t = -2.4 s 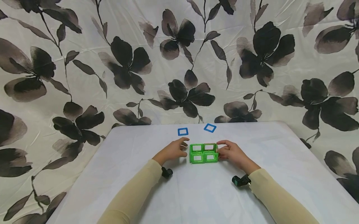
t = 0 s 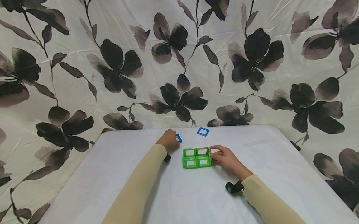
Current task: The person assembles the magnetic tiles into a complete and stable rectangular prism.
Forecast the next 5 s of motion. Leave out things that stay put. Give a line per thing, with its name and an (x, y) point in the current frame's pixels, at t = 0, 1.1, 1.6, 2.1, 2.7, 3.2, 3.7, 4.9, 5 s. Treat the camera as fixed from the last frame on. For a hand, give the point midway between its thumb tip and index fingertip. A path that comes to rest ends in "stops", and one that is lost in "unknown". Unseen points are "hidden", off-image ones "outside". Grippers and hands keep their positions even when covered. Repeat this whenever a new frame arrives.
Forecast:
blue square magnetic tile: (178, 138) (179, 141) (183, 143) (187, 147) (194, 150) (198, 152) (201, 153) stops
left hand: (172, 140) (174, 141) (178, 143) (182, 147) (189, 149) (193, 151) (196, 151) stops

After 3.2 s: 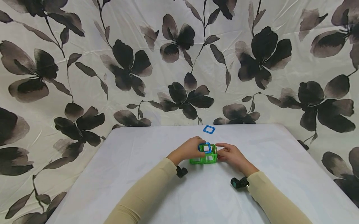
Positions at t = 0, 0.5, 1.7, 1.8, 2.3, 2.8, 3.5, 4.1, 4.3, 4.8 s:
left hand: (200, 148) (203, 148) (205, 149) (205, 149) (205, 149) (203, 145) (195, 131) (197, 130) (199, 129) (204, 130)

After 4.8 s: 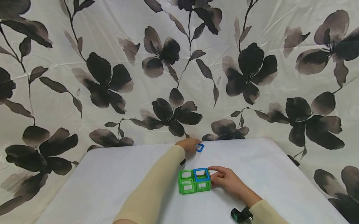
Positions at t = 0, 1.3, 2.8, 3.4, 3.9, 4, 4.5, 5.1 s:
blue square magnetic tile: (199, 147) (185, 155) (174, 163) (176, 166) (180, 173) (181, 173) (185, 175) (186, 174)
left hand: (193, 146) (179, 157) (169, 164) (172, 167) (176, 173) (177, 173) (180, 175) (181, 175)

